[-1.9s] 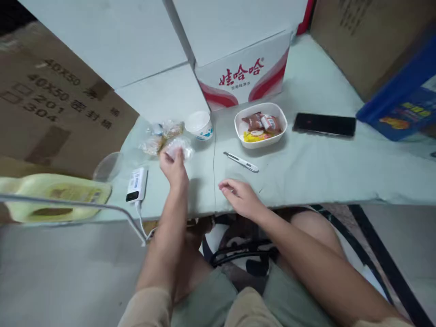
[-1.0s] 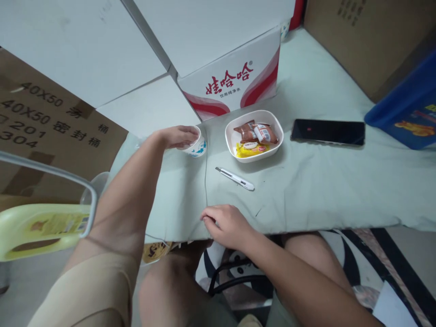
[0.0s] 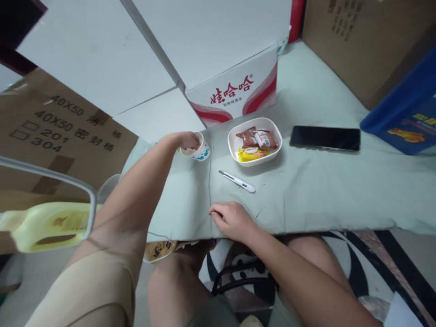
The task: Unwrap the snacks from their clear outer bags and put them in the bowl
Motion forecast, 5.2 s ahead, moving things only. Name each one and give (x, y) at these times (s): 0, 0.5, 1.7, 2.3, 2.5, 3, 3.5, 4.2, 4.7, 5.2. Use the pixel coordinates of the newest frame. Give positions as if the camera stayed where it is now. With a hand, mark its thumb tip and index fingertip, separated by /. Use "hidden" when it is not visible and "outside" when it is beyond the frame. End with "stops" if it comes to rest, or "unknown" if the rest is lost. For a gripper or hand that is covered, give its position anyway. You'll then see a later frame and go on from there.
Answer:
yellow snack packet: hidden (170, 147) (213, 207) (214, 199) (214, 198) (200, 195) (191, 194) (166, 189) (205, 209) (213, 205)
clear plastic outer wrap: hidden (170, 146) (212, 212) (213, 204) (213, 204) (199, 202) (194, 199) (169, 194) (208, 212) (215, 206)
white utility knife: (238, 182) (238, 182) (238, 182) (238, 182) (238, 182) (238, 182) (223, 189) (205, 212) (200, 219) (200, 219)
left hand: (192, 145)/(196, 144) (172, 156)/(168, 144) (207, 217)/(190, 194) (209, 213)/(211, 203) (206, 210)/(204, 195) (197, 208)/(193, 193) (199, 205)/(194, 191) (169, 199)/(171, 189) (203, 221)/(207, 198) (202, 210)/(199, 196)
right hand: (213, 215)/(207, 218) (211, 218)/(205, 222) (225, 213)/(226, 202) (221, 208)/(215, 204) (219, 211)/(214, 209) (219, 213)/(213, 208) (229, 202)/(230, 191) (221, 209)/(222, 210) (218, 219)/(211, 202) (232, 198)/(232, 184)

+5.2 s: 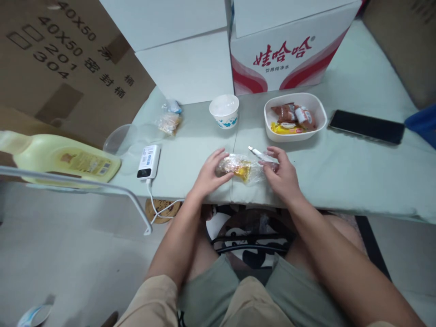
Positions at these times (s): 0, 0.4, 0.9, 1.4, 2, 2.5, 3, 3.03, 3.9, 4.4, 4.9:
yellow snack packet: (238, 169) (238, 167) (236, 157) (239, 163) (241, 167) (265, 166) (297, 126) (294, 117) (276, 114) stops
clear plastic outer wrap: (242, 169) (240, 167) (232, 157) (237, 164) (240, 170) (230, 163) (228, 170) (228, 170) (236, 173) (241, 180) (237, 169)
left hand: (230, 170)/(227, 157) (216, 156)/(213, 158) (208, 160)/(193, 150) (231, 167)/(225, 167) (224, 157)/(220, 161) (199, 152)/(205, 150) (203, 151)/(202, 155) (203, 151)/(202, 155) (217, 161)/(209, 158) (226, 164)/(220, 158) (207, 159)/(206, 153)
right hand: (264, 163)/(266, 150) (274, 158)/(275, 149) (253, 175)/(249, 164) (238, 193)/(235, 194) (252, 175)/(250, 161) (259, 165)/(258, 161) (286, 126)/(301, 124) (286, 120)/(302, 118) (261, 163)/(261, 166) (257, 164)/(265, 161) (272, 157)/(282, 150)

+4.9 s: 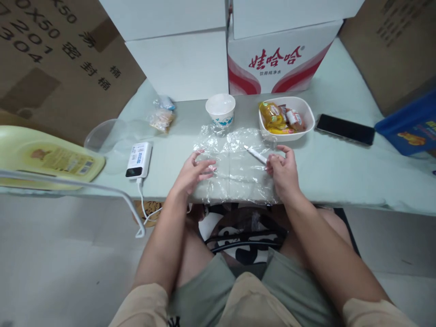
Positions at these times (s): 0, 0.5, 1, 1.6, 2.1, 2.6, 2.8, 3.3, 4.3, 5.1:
clear plastic outer wrap: (235, 166) (234, 170) (232, 180) (229, 192) (246, 213) (239, 206) (238, 201) (237, 198) (232, 168) (232, 169)
white utility knife: (260, 157) (260, 157) (260, 157) (264, 163) (273, 160) stops
left hand: (206, 156)/(204, 151) (206, 168)/(202, 152) (199, 175)/(194, 172) (204, 167)/(199, 152) (224, 180)/(225, 165) (221, 179)/(222, 172) (221, 178)/(221, 171) (221, 178)/(221, 172) (230, 169)/(229, 156) (221, 165)/(219, 163)
right hand: (269, 154)/(277, 149) (269, 160)/(269, 146) (272, 164)/(274, 163) (276, 158)/(275, 155) (238, 189)/(239, 190) (340, 139)/(337, 132) (340, 140)/(339, 132) (342, 135)/(339, 128) (245, 166)/(240, 161) (251, 166)/(250, 149)

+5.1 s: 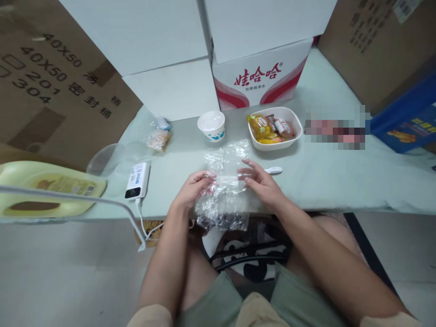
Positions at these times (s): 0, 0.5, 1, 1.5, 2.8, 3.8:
left hand: (214, 181)/(213, 178) (218, 184)/(217, 170) (207, 174)/(212, 176) (218, 185)/(220, 174) (218, 180)/(216, 174) (219, 189)/(217, 180)
right hand: (243, 180)/(241, 163) (248, 180)/(246, 173) (253, 187)/(241, 185) (241, 184)/(244, 173) (245, 180)/(242, 174) (243, 186)/(244, 171)

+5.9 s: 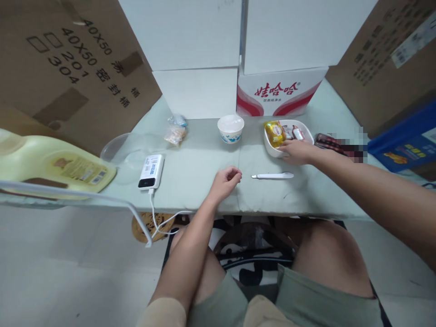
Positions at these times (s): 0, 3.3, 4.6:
clear plastic outer wrap: (231, 124) (225, 134) (232, 128)
yellow snack packet: (175, 135) (175, 135) (232, 168)
clear plastic outer wrap: (174, 134) (174, 134) (234, 168)
left hand: (242, 175)/(241, 178) (210, 166)/(213, 170) (187, 167)/(187, 172)
right hand: (283, 159)/(278, 153) (223, 137)/(226, 136) (238, 179)/(229, 166)

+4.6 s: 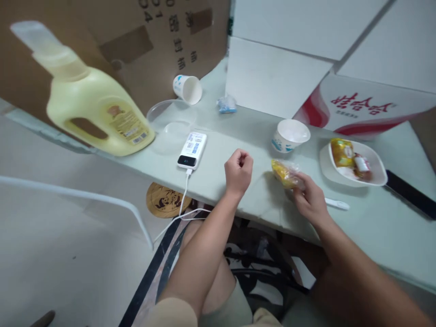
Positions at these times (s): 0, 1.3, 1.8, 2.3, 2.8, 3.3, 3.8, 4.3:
white utility knife: (334, 203) (334, 203) (321, 195) (331, 186) (326, 197) (350, 200) stops
yellow snack packet: (285, 174) (326, 172) (317, 166) (314, 169) (316, 151) (339, 194) (321, 192) (316, 189)
clear plastic outer wrap: (287, 174) (351, 181) (351, 177) (347, 181) (365, 164) (399, 214) (375, 200) (364, 196)
left hand: (250, 157)/(249, 164) (321, 187)/(304, 173) (310, 179)/(293, 165) (308, 190)/(295, 171) (311, 168)/(298, 154) (322, 179)/(309, 173) (307, 174)/(295, 170) (291, 176)/(288, 171)
right hand: (291, 189)/(287, 172) (311, 211)/(298, 193) (336, 202)/(326, 191) (348, 196)/(330, 199) (335, 203)/(322, 200) (337, 208)/(342, 184) (358, 193)/(357, 187) (342, 200)/(341, 188)

